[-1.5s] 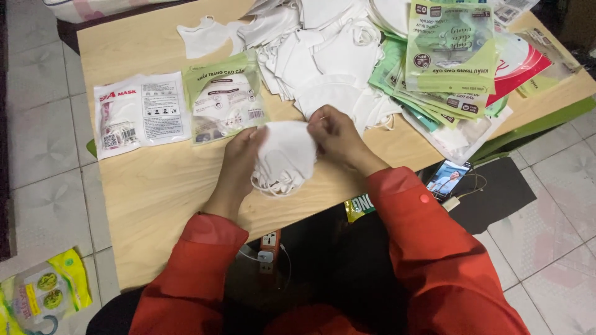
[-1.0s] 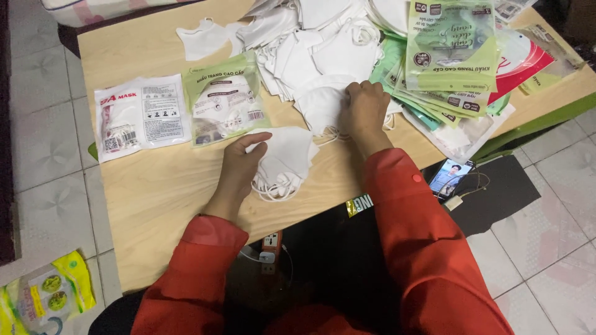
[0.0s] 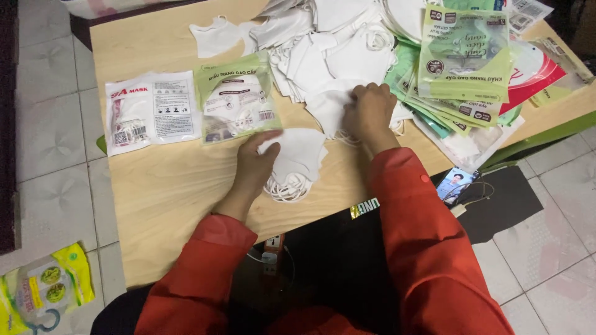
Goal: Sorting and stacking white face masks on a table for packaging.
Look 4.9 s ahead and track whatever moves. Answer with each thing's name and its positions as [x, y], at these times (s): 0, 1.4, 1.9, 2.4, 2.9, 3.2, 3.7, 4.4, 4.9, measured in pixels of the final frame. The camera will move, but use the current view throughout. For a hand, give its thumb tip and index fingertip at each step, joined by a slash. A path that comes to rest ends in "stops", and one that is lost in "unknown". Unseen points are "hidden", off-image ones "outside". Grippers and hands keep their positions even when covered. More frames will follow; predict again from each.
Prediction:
white face mask: hidden [336, 99] [325, 133] [305, 146] [304, 144] hidden hidden hidden hidden
left hand: [278, 145]/[280, 130] [282, 142]/[276, 122] [281, 124]/[293, 132] [274, 138]/[279, 136] [262, 123]/[276, 124] [281, 145]/[279, 121] [284, 147]/[292, 138] [287, 153]/[262, 110] [286, 154]/[295, 143]
right hand: [349, 108]/[353, 98] [364, 83]/[367, 78] [350, 107]/[354, 101] [336, 123]/[336, 123] [332, 126]/[333, 123] [350, 130]/[348, 116] [377, 109]/[372, 87] [360, 92]/[361, 82] [354, 90]/[359, 83]

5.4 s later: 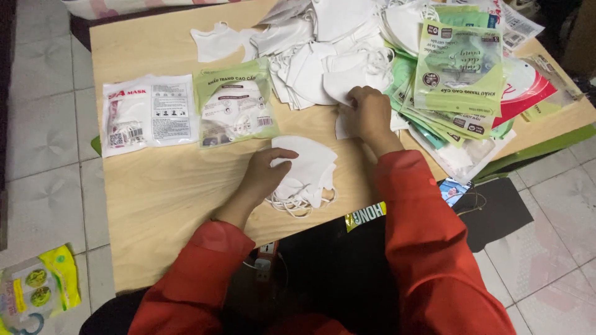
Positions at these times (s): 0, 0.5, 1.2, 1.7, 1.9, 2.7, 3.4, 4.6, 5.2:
stack of white face masks: [303, 171] [301, 186] [302, 172] [300, 178] [298, 179] [302, 172] [298, 178] [301, 173] [305, 170]
white face mask: [352, 79] [311, 147] hidden hidden hidden hidden hidden hidden hidden
white face mask: hidden [360, 80] [356, 78] [326, 128] [299, 157] hidden hidden hidden hidden
white face mask: hidden hidden hidden [353, 77] [353, 77] [352, 75] [304, 150] hidden hidden
white face mask: hidden hidden hidden hidden hidden hidden [350, 82] [303, 152] hidden
left hand: [288, 163]/[296, 154] [266, 125]/[290, 144] [290, 164]/[286, 135] [263, 133]/[293, 150] [290, 148]/[291, 146] [290, 166]/[291, 142] [284, 127]/[297, 144] [290, 145]/[290, 158] [294, 164]/[284, 154]
right hand: [345, 107]/[349, 98] [332, 128]/[326, 127] [355, 109]/[354, 100] [353, 118]/[350, 112] [322, 136]/[320, 134] [366, 96]/[364, 90] [334, 125]/[328, 123] [315, 126]/[316, 129] [357, 97]/[356, 90]

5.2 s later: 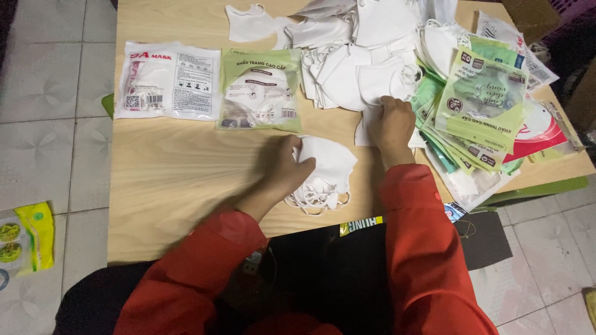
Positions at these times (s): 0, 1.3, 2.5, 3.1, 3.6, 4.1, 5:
stack of white face masks: [322, 171] [317, 167] [315, 168] [312, 177] [312, 165] [326, 166] [367, 161]
white face mask: hidden [378, 80] [368, 94] [324, 152] hidden hidden hidden
white face mask: hidden hidden hidden [371, 98] [368, 94] [329, 132] hidden
left hand: [313, 163]/[304, 151] [310, 150]/[307, 152] [310, 153]/[305, 150] [307, 134]/[310, 154] [308, 147]/[300, 150] [290, 121]/[297, 129] [243, 98]/[235, 76]
right hand: [383, 110]/[382, 102] [367, 110]/[376, 89] [363, 122]/[373, 108] [335, 141]/[334, 139] [360, 118]/[363, 117] [362, 122]/[357, 119] [301, 156]/[298, 142]

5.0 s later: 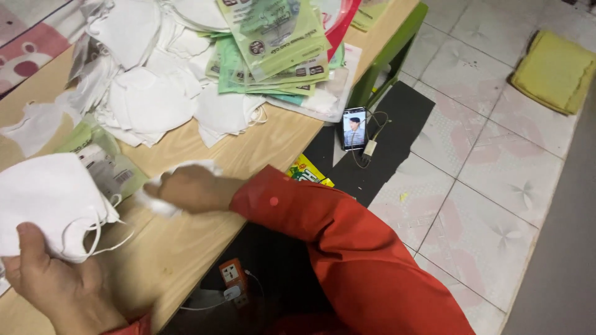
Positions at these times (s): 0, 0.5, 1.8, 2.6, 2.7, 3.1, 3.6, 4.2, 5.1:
stack of white face masks: [177, 186] [194, 121] [186, 134] stops
small stack of white face masks: [51, 205] [151, 193] [152, 202] [160, 198] [153, 199] [171, 201] [166, 198] [151, 198] [172, 211]
white face mask: hidden hidden [204, 123] [196, 130] [191, 132] [179, 191] hidden hidden hidden
white face mask: hidden hidden hidden hidden hidden hidden [208, 118] [193, 107] hidden
left hand: [28, 224]/[8, 209] [140, 201]/[123, 192] [139, 208]/[65, 192] [148, 201]/[143, 187] [141, 200]/[136, 186] [150, 196]/[149, 188] [136, 200]/[139, 187] [127, 201]/[130, 187] [128, 197]/[144, 201]
right hand: [172, 202]/[160, 193] [205, 166]/[182, 110] [219, 132]/[219, 101] [206, 118]/[207, 112] [199, 118]/[201, 111] [172, 162]/[171, 154] [219, 123]/[228, 93] [225, 78]/[217, 79] [177, 135]/[172, 128]

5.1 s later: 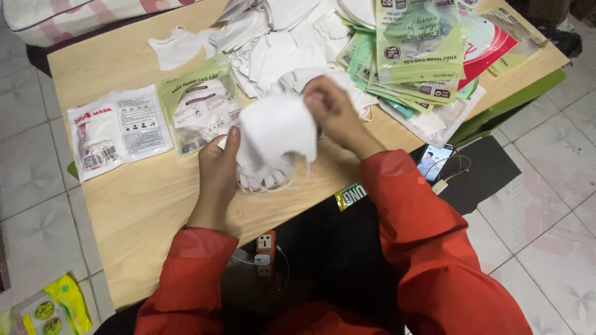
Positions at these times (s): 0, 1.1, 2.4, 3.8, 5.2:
small stack of white face masks: [261, 163] [257, 145] [245, 143] [247, 148] [255, 151]
left hand: [233, 135]/[243, 144] [234, 131]/[237, 129] [228, 137]/[228, 130] [221, 130]/[227, 131] [236, 147]/[239, 135]
right hand: [304, 98]/[303, 90] [311, 77]/[316, 72] [317, 79]/[312, 68] [280, 111]/[297, 81] [321, 80]/[323, 72]

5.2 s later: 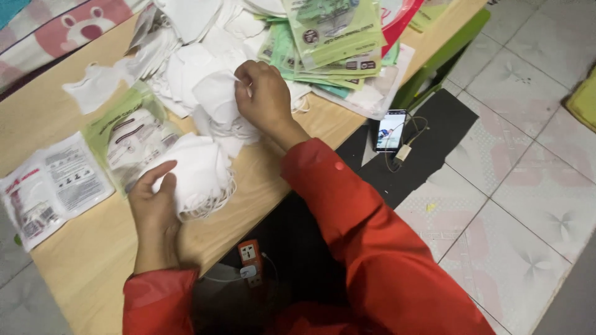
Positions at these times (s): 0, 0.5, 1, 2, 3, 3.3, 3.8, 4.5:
small stack of white face masks: [196, 174] [204, 180] [202, 176] [194, 174] [194, 183] [188, 175] [202, 185] [202, 185]
white face mask: [219, 98] [202, 166] hidden hidden hidden hidden hidden hidden
white face mask: hidden hidden hidden [221, 104] [158, 124] [169, 189] hidden hidden
white face mask: hidden hidden hidden hidden hidden hidden [232, 101] [213, 110]
left hand: [173, 176]/[172, 162] [174, 167]/[176, 162] [173, 170]/[174, 164] [174, 169]/[154, 153] [139, 162]/[174, 162] [115, 165]/[152, 143] [186, 167]/[177, 172] [186, 164]/[181, 169]
right hand: [239, 85]/[239, 77] [208, 132]/[204, 125] [253, 118]/[249, 109] [232, 116]/[231, 103] [195, 132]/[188, 123] [198, 186]/[192, 181] [252, 102]/[247, 90] [224, 136]/[218, 123]

